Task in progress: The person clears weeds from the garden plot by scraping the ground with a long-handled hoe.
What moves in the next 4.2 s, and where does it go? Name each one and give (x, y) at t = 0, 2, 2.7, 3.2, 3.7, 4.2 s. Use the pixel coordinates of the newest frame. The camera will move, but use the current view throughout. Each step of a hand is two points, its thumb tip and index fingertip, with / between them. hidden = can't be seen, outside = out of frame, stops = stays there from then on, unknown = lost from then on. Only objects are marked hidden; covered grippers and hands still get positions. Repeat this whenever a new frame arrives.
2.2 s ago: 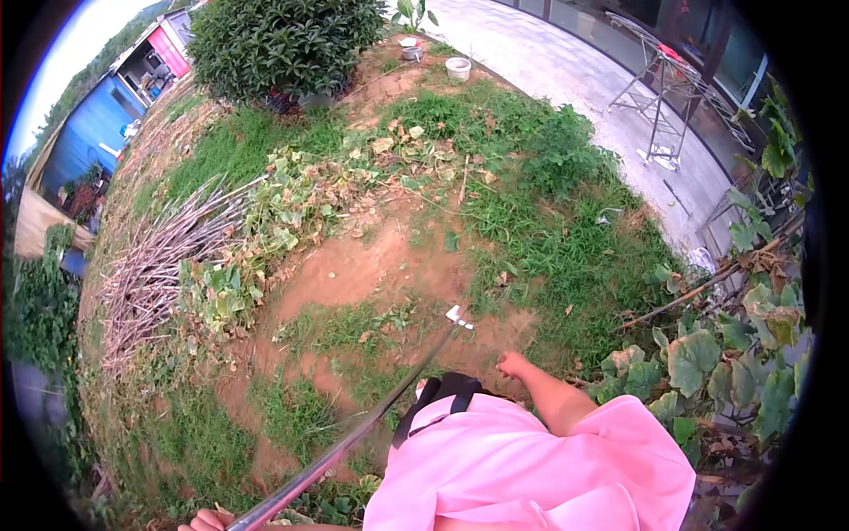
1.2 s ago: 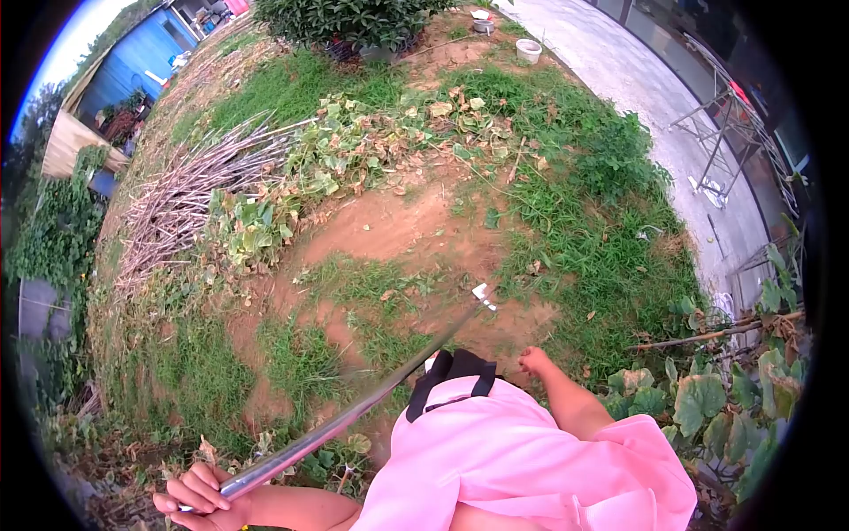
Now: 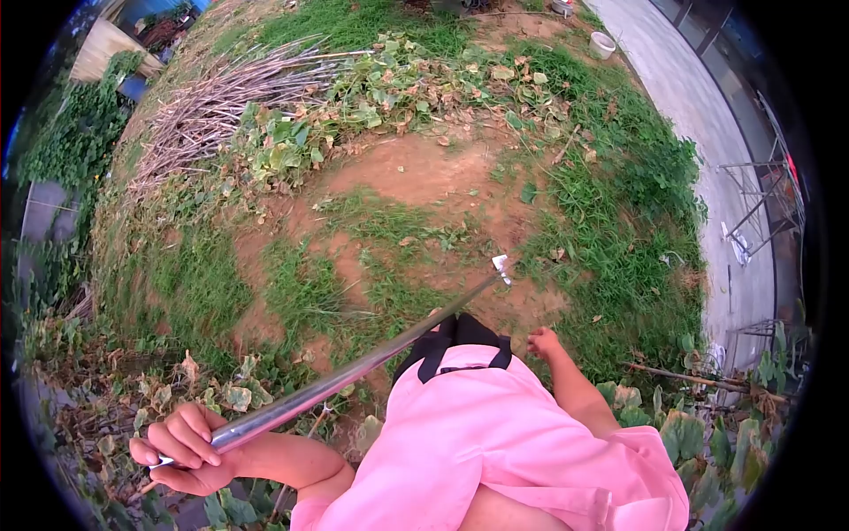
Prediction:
long-handled metal hoe: (356, 370) hidden (370, 404) (369, 410) (369, 415) (369, 421)

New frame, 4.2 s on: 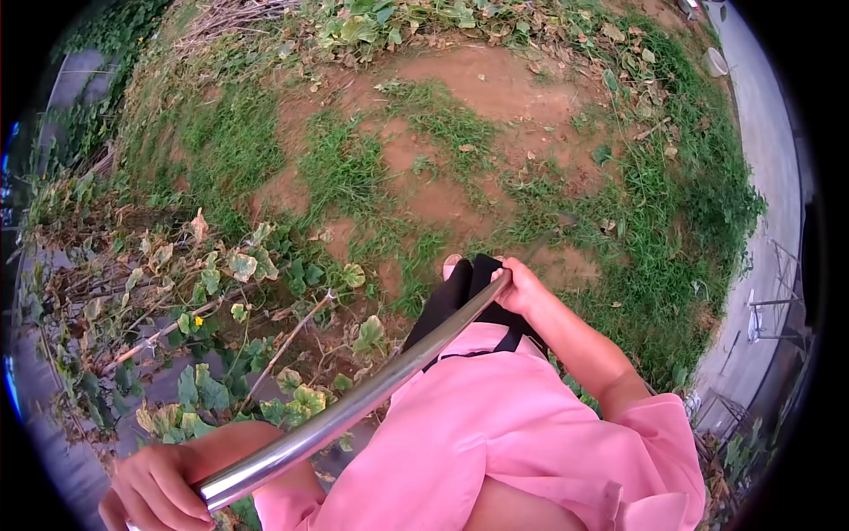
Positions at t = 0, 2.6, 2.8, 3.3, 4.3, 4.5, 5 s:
long-handled metal hoe: (424, 350) hidden hidden (572, 287) (535, 260) (562, 287) (556, 289)

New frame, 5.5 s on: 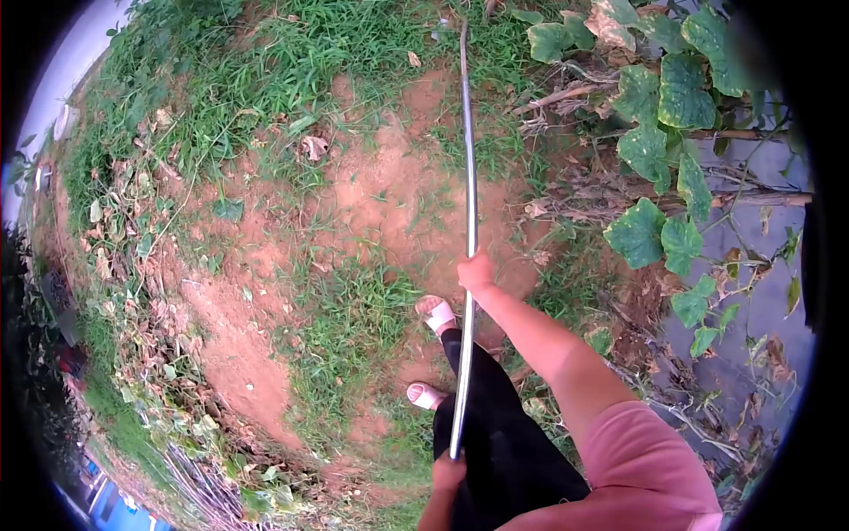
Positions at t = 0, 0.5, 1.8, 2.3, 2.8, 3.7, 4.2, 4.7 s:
long-handled metal hoe: (472, 236) (477, 231) (457, 307) (437, 402) (442, 366) (451, 273) (468, 287) (443, 414)
left hand: (463, 453)/(457, 457) (458, 442)/(453, 443) (428, 509)/(420, 512) outside unknown
right hand: (461, 259)/(470, 259) (464, 253)/(469, 251) (443, 335)/(451, 333) (423, 455)/(434, 452) unknown

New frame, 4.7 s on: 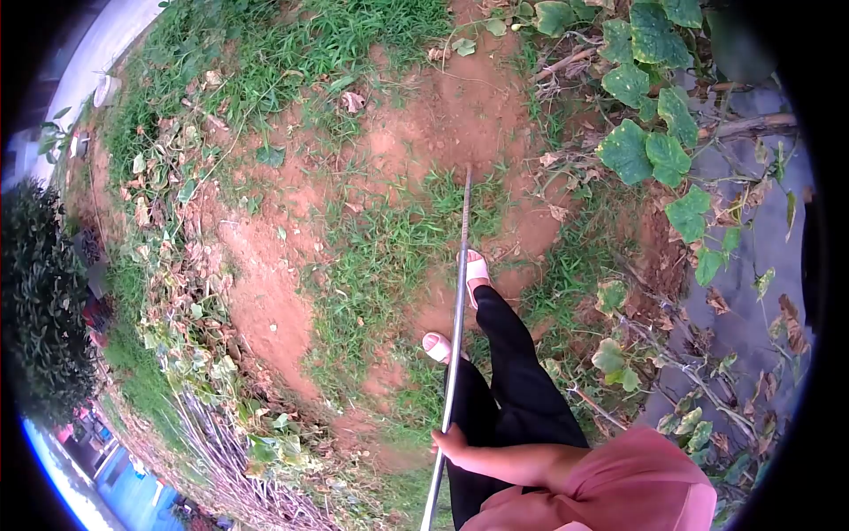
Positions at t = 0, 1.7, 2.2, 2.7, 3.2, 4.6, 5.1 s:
long-handled metal hoe: (456, 345) hidden (457, 146) (437, 171) (480, 281) (452, 239) (429, 202)

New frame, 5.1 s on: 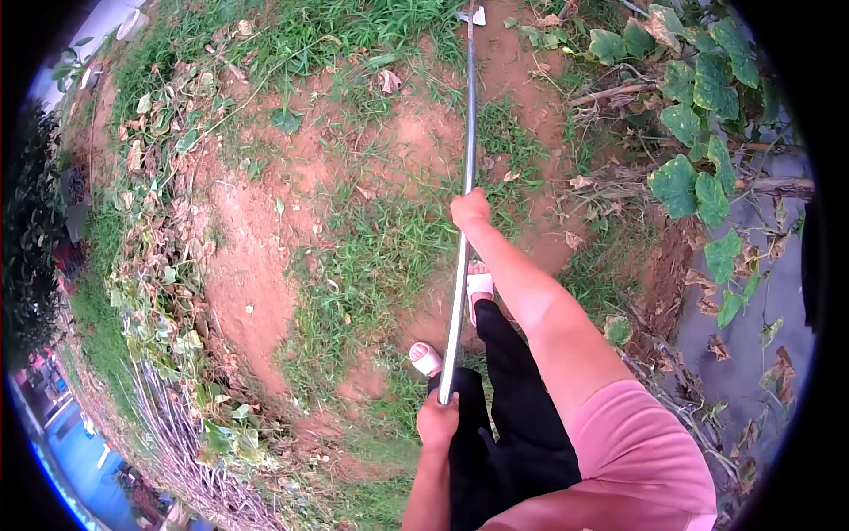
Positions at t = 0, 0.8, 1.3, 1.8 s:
long-handled metal hoe: (468, 196) (480, 150) (487, 120) hidden

